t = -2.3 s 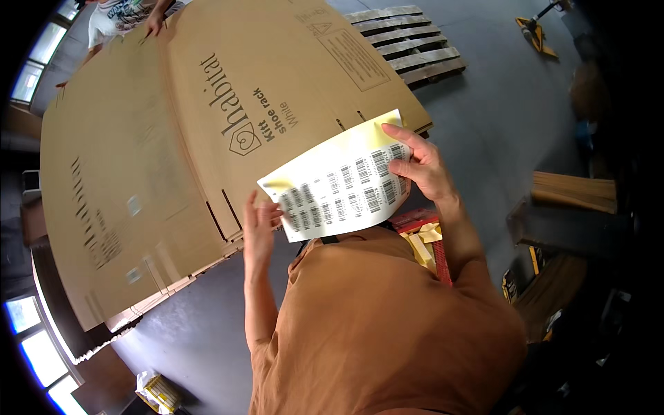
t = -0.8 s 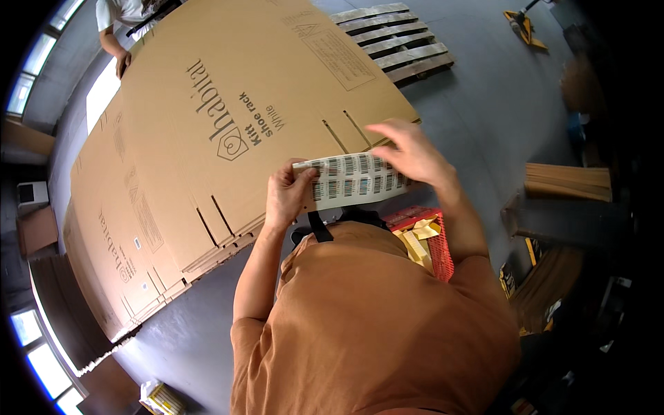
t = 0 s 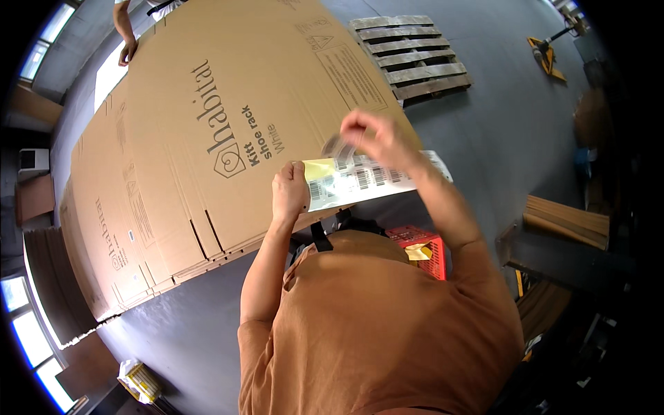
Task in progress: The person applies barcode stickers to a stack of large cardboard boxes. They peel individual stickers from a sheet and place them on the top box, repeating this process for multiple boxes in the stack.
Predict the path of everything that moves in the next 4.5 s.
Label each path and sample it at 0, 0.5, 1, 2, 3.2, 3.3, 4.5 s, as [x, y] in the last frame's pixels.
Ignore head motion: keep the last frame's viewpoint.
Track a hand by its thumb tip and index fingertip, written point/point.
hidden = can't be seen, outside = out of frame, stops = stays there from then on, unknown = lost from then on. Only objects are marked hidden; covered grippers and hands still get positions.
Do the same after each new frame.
barcode sticker sheet with yellow backing: [368, 178] [372, 199] [376, 186] [342, 245] [351, 210] [350, 209] [351, 179]
white barcode sticker: [332, 146] [314, 101] [314, 99] [118, 226] stops
white barcode sticker: [347, 153] [333, 99] [333, 98] [287, 191] [121, 297] stops
left hand: [300, 162]/[303, 175] [327, 147]/[325, 137] [328, 134]/[325, 124] [310, 215]/[307, 205] [308, 192]/[302, 180] [308, 192]/[302, 180] [297, 162]/[293, 169]
right hand: [346, 137]/[347, 136] [317, 101]/[318, 101] [317, 94]/[319, 78] [308, 165]/[318, 149] [351, 193]/[352, 184] [350, 192]/[351, 183] [330, 110]/[331, 108]

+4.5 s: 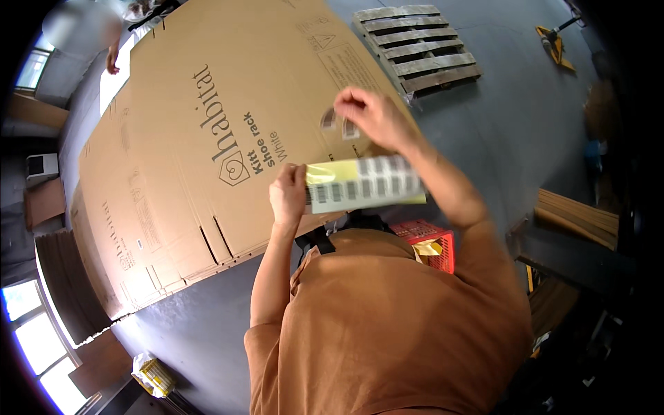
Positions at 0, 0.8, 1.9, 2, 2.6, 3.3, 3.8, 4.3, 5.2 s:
barcode sticker sheet with yellow backing: [361, 183] [381, 191] [344, 238] [346, 236] [340, 221] [334, 218] [337, 218] [338, 207] [343, 175]
white barcode sticker: [329, 119] [324, 112] [140, 241] stops
white barcode sticker: [351, 129] hidden [321, 165] [321, 164] [143, 281] stops
left hand: [306, 168]/[303, 174] [333, 140]/[328, 131] [321, 206]/[314, 197] [323, 204]/[315, 196] [288, 206]/[290, 210] [323, 209]/[314, 196] [324, 191]/[320, 193] [318, 176]/[316, 184] [336, 146]/[325, 123]
right hand: [337, 115]/[337, 113] [323, 101]/[321, 87] [322, 169]/[328, 159] [329, 160]/[333, 148] [335, 190]/[335, 164] [346, 208]/[346, 199] [348, 192]/[347, 186] [351, 188]/[345, 182] [327, 104]/[329, 103]

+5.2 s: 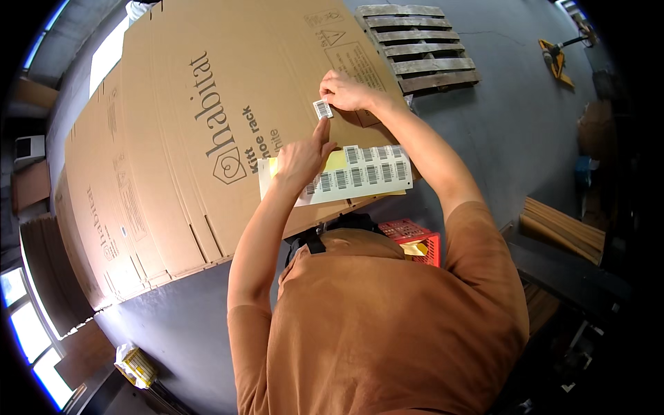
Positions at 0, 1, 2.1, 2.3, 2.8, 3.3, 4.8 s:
barcode sticker sheet with yellow backing: [337, 174] [326, 206] [316, 233] [302, 235] [293, 240] [287, 241] [296, 218]
white barcode sticker: [323, 109] [123, 239] stops
white barcode sticker: hidden [337, 188] [310, 179] stops
left hand: [332, 145]/[322, 119] [309, 174]/[303, 176] [318, 201]/[306, 176] [297, 209]/[285, 185] [279, 213]/[274, 195] [262, 214]/[258, 215] [299, 173]/[289, 184]
right hand: [325, 100]/[326, 99] [341, 177]/[346, 174] [313, 189]/[315, 163] [340, 176]/[349, 152] [335, 183]/[339, 155] [327, 227]/[327, 211] [329, 186]/[332, 185]

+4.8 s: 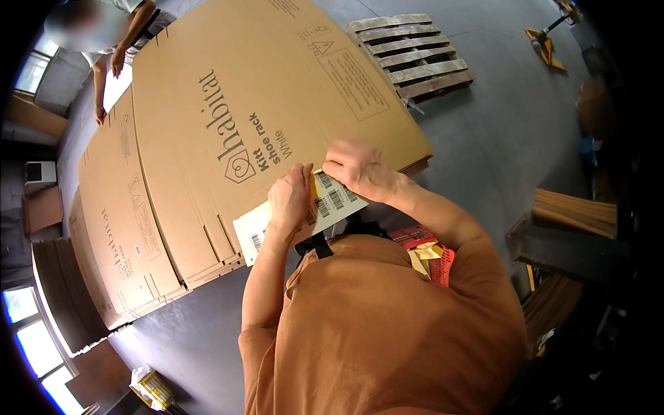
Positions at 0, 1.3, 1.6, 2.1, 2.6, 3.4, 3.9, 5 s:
barcode sticker sheet with yellow backing: [309, 207] [321, 177] [314, 186] [304, 240] [302, 236] [300, 220] [304, 236] [293, 218]
white barcode sticker: hidden [322, 120] [138, 245] stops
white barcode sticker: hidden [340, 115] [331, 98] [322, 173] [318, 170] [143, 288] stops
left hand: [310, 167]/[301, 179] [340, 139]/[323, 117] [340, 154]/[329, 133] [317, 209]/[314, 202] [322, 198]/[312, 180] [321, 192]/[307, 207] [323, 182]/[314, 200] [322, 169]/[310, 185]
right hand: [338, 172]/[340, 171] [320, 107]/[324, 105] [326, 89]/[327, 68] [324, 169]/[328, 150] [317, 170]/[321, 150] [355, 199]/[357, 194] [347, 196]/[348, 191] [344, 179]/[345, 174]

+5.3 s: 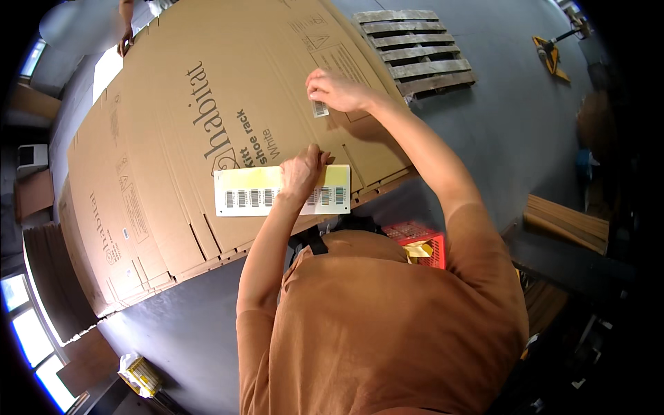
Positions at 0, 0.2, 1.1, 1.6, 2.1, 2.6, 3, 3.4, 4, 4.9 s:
barcode sticker sheet with yellow backing: [282, 190] [287, 185] [284, 185] [288, 166] [308, 166] [350, 206] [365, 236] [344, 229] [341, 236] [350, 228]
white barcode sticker: hidden hidden hidden hidden hidden hidden hidden [323, 218] [293, 177] [289, 180]
left hand: [326, 155]/[316, 149] [332, 145]/[315, 120] [313, 138]/[298, 125] [243, 153]/[219, 147] [257, 199]/[235, 160] [297, 202]/[291, 199] [333, 221]/[332, 217] [302, 213]/[301, 216] [304, 201]/[299, 194] [309, 212]/[308, 210]
right hand: [312, 98]/[313, 98] [304, 100]/[306, 99] [314, 117]/[316, 84] [338, 159]/[329, 135] [377, 160]/[371, 135] [415, 210]/[422, 206] [346, 223]/[346, 214] [334, 208]/[338, 206] [301, 169]/[304, 172] [336, 224]/[339, 213]

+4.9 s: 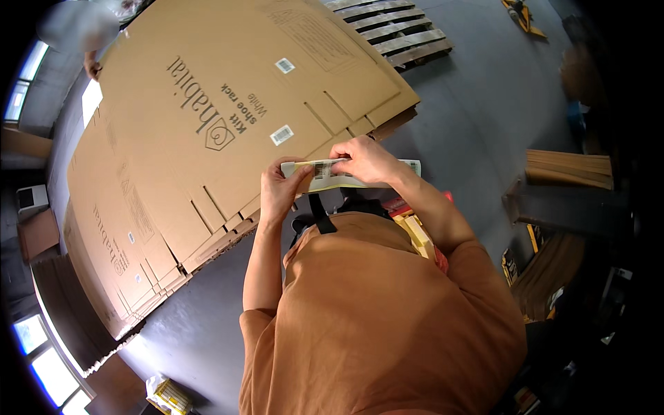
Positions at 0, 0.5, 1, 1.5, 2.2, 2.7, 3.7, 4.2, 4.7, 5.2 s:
barcode sticker sheet with yellow backing: [351, 173] [353, 161] [364, 152] [371, 140] [371, 191] [355, 181] [353, 151] [348, 144] [341, 138] [341, 121]
white barcode sticker: hidden hidden [336, 62] [325, 65] [316, 123] [309, 132] [225, 156] hidden hidden hidden
white barcode sticker: hidden hidden hidden hidden hidden hidden hidden hidden [325, 69] [311, 77]
white barcode sticker: hidden hidden hidden hidden hidden hidden hidden hidden [343, 71] [327, 79]
left hand: [306, 162]/[305, 163] [302, 151]/[301, 155] [325, 123]/[319, 123] [328, 102]/[321, 98] [325, 168]/[319, 166] [325, 160]/[317, 158] [314, 144]/[304, 128] [323, 124]/[321, 115] [313, 125]/[309, 115] [332, 100]/[314, 82]
right hand: [336, 172]/[336, 162] [326, 147]/[326, 146] [317, 59]/[316, 59] [311, 65]/[311, 66] [322, 115]/[323, 104] [314, 125]/[319, 114] [362, 149]/[363, 143] [348, 135]/[350, 128] [326, 60]/[327, 62] [312, 72]/[312, 73]

